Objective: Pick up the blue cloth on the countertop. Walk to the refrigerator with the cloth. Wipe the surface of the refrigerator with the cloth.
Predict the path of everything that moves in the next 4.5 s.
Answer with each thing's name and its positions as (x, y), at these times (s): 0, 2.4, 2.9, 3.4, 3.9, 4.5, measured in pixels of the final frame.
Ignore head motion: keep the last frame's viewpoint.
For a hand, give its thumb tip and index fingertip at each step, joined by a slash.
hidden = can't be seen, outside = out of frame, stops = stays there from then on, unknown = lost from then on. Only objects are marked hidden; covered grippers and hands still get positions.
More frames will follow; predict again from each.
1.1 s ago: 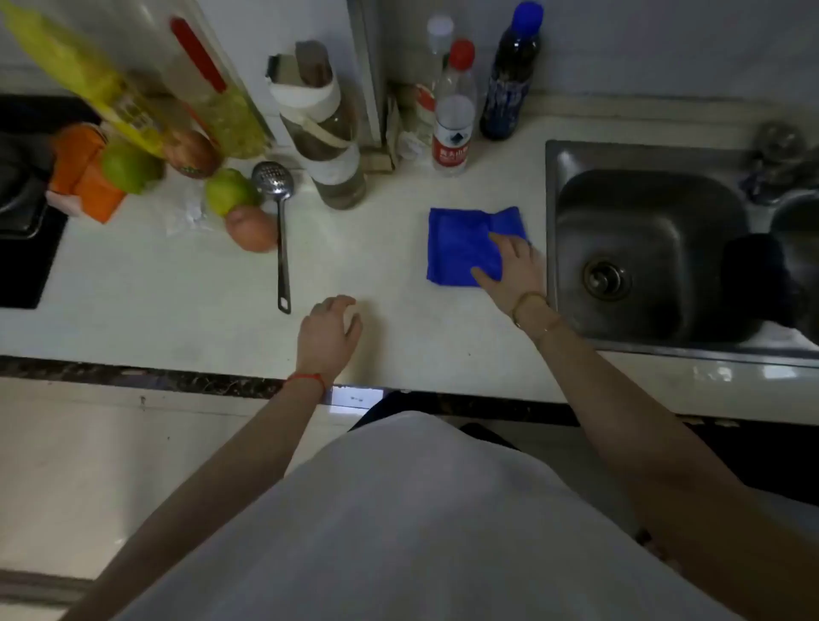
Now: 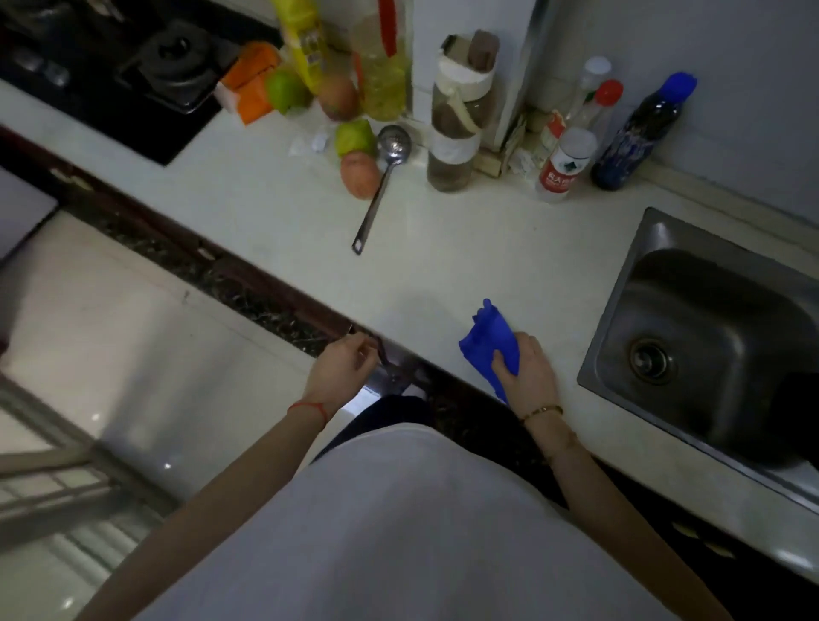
blue cloth: (490, 348) outside outside outside outside hidden
left hand: (373, 352)/(374, 348) outside outside outside unknown
right hand: (496, 350)/(506, 343) outside outside outside unknown

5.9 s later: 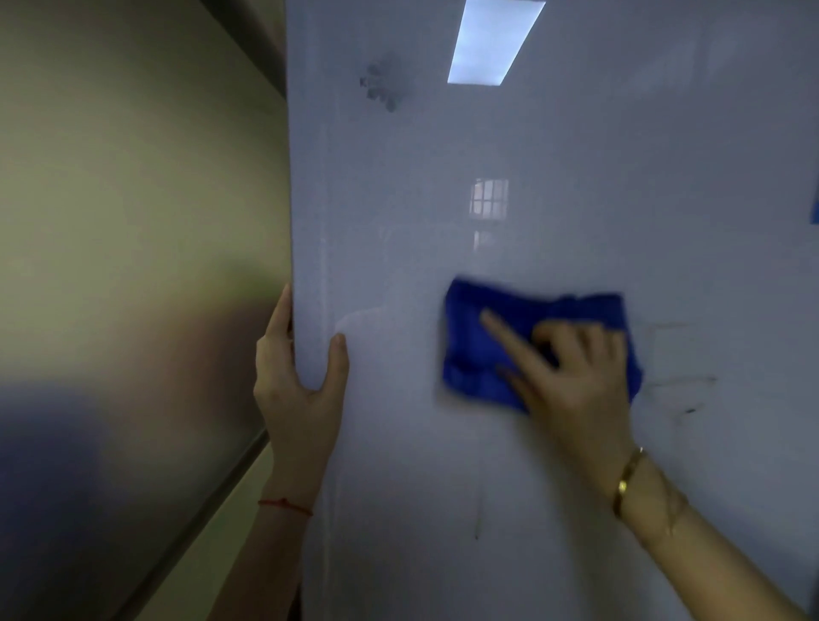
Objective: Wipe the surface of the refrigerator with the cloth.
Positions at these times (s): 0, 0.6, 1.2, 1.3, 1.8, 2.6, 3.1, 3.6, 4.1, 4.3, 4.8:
blue cloth: (537, 346) (589, 283) (521, 378) (520, 460) (505, 545) (491, 484) (554, 383) (526, 347) (559, 342) (539, 460) (626, 470)
left hand: (336, 335)/(284, 293) (339, 352)/(288, 312) (339, 356)/(281, 316) (342, 373)/(282, 332) (340, 424)/(286, 387) (339, 428)/(287, 387) (339, 426)/(287, 385) (340, 428)/(284, 387) (340, 427)/(288, 385) (337, 426)/(283, 387) (417, 424)/(380, 382)
right hand: (503, 346)/(496, 307) (564, 269)/(584, 229) (488, 376)/(486, 341) (493, 449)/(478, 423) (490, 534)/(460, 522) (474, 479)/(466, 448) (537, 396)/(548, 363) (490, 340)/(509, 294) (546, 333)/(568, 294) (520, 461)/(527, 423) (605, 465)/(612, 427)

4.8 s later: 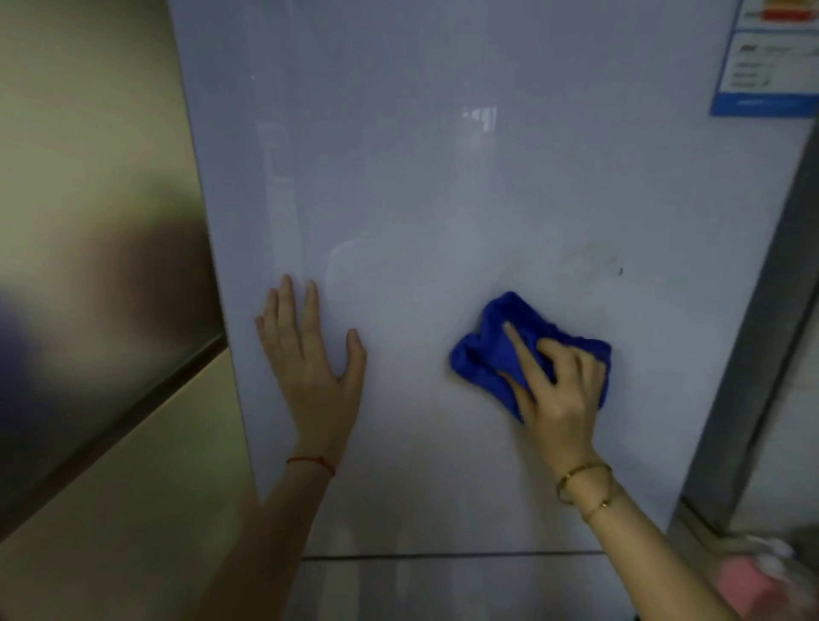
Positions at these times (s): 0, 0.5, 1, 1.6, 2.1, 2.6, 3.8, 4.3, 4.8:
blue cloth: (529, 359) (550, 381) (561, 451) (533, 468) (633, 300) (621, 234) (503, 536) outside outside
left hand: (344, 326)/(304, 287) (341, 331)/(304, 290) (341, 332)/(303, 293) (347, 379)/(317, 340) (358, 362)/(331, 320) (365, 346)/(336, 304) (317, 550)/(298, 518) outside/(292, 609) outside/(289, 614)
right hand: (512, 356)/(519, 323) (530, 378)/(525, 350) (554, 443)/(542, 419) (522, 453)/(517, 431) (628, 288)/(657, 267) (614, 216)/(643, 180) (496, 523)/(492, 507) outside outside

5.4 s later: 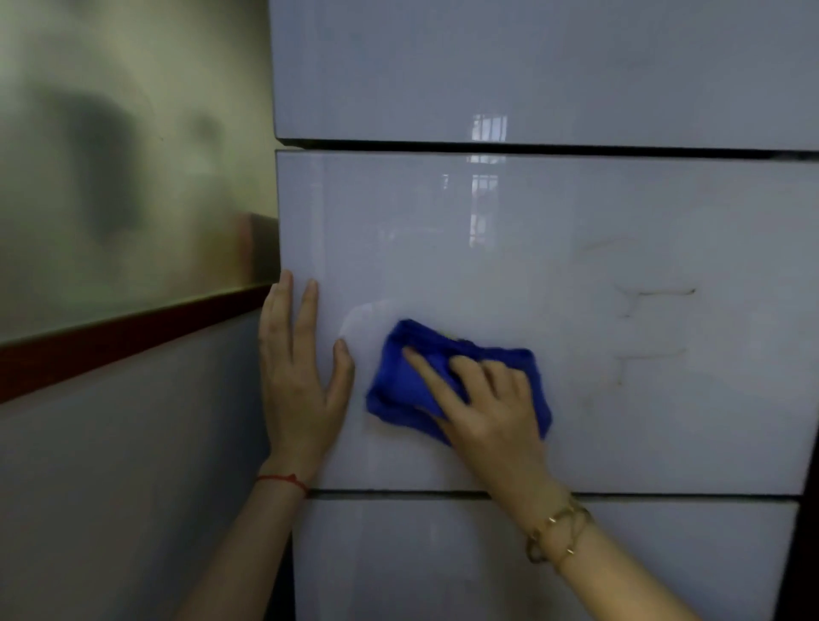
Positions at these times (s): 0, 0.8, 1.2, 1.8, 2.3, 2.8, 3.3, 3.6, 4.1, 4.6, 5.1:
blue cloth: (457, 384) (574, 234) (573, 320) (592, 258) (658, 292) (692, 280) (650, 284) (538, 433) (555, 413) (455, 379) (527, 364)
left hand: (334, 335)/(304, 285) (334, 335)/(303, 284) (395, 330)/(368, 279) (393, 333)/(372, 281) (394, 333)/(371, 281) (394, 335)/(371, 284) (389, 340)/(366, 288) (358, 363)/(335, 312) (352, 361)/(325, 313) (349, 366)/(322, 314) (352, 369)/(322, 319)
right hand: (430, 382)/(419, 345) (559, 210)/(588, 166) (552, 300)/(571, 256) (577, 235)/(611, 193) (653, 266)/(693, 232) (679, 254)/(721, 219) (629, 263)/(664, 222) (508, 427)/(505, 390) (527, 404)/(532, 360) (425, 379)/(418, 342) (504, 351)/(512, 313)

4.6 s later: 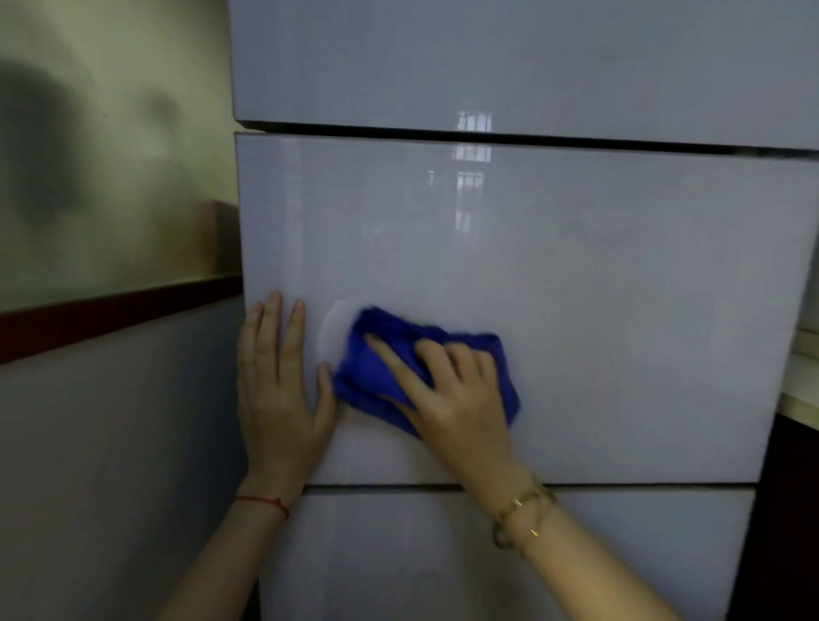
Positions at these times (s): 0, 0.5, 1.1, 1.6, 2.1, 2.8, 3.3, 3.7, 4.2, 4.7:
blue cloth: (424, 371) (496, 356) (415, 564) (412, 593) (427, 599) (453, 605) (454, 617) outside (577, 575) (608, 589)
left hand: (316, 358)/(287, 305) (319, 362)/(286, 309) (302, 595)/(279, 557) (297, 604)/(280, 568) (294, 606)/(270, 564) (331, 594)/(290, 562) (333, 594)/(293, 562) (335, 594)/(292, 560) (334, 598)/(293, 563) (360, 596)/(339, 561)
right hand: (394, 371)/(386, 334) (473, 343)/(481, 304) (409, 549)/(387, 533) (391, 583)/(397, 560) (412, 586)/(422, 559) (435, 594)/(433, 575) (433, 609)/(429, 588) (475, 617)/(487, 593) (574, 565)/(609, 544) (612, 587)/(647, 568)

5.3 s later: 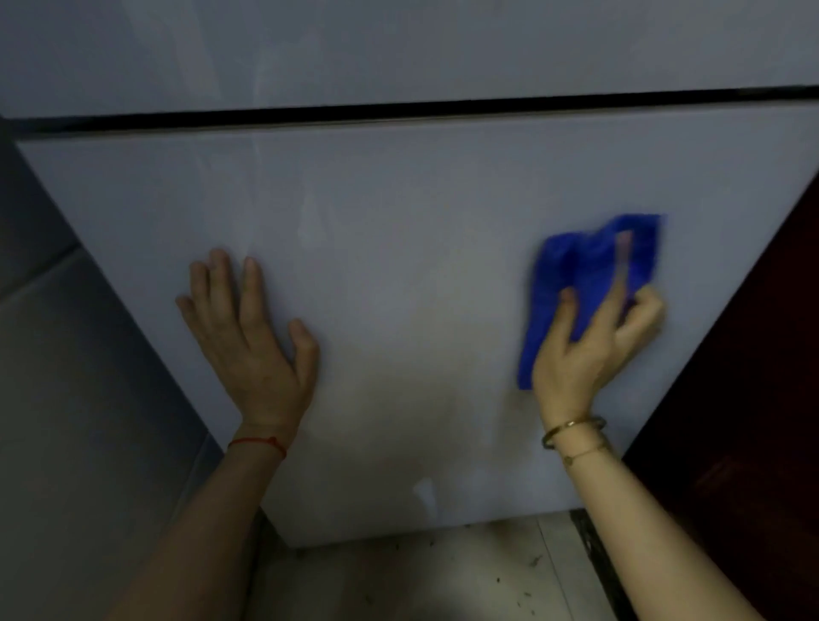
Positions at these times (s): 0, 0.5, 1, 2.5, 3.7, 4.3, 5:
blue cloth: (587, 289) (573, 337) (495, 331) (423, 326) (415, 361) (406, 437) (472, 369)
left hand: (282, 307)/(232, 258) (284, 308)/(228, 259) (284, 308)/(229, 259) (284, 308)/(228, 259) (284, 308)/(233, 258) (252, 349)/(200, 309) (260, 354)/(208, 310)
right hand: (577, 282)/(633, 250) (566, 332)/(617, 307) (489, 334)/(505, 295) (393, 324)/(425, 293) (419, 355)/(390, 329) (402, 429)/(366, 423) (479, 360)/(460, 330)

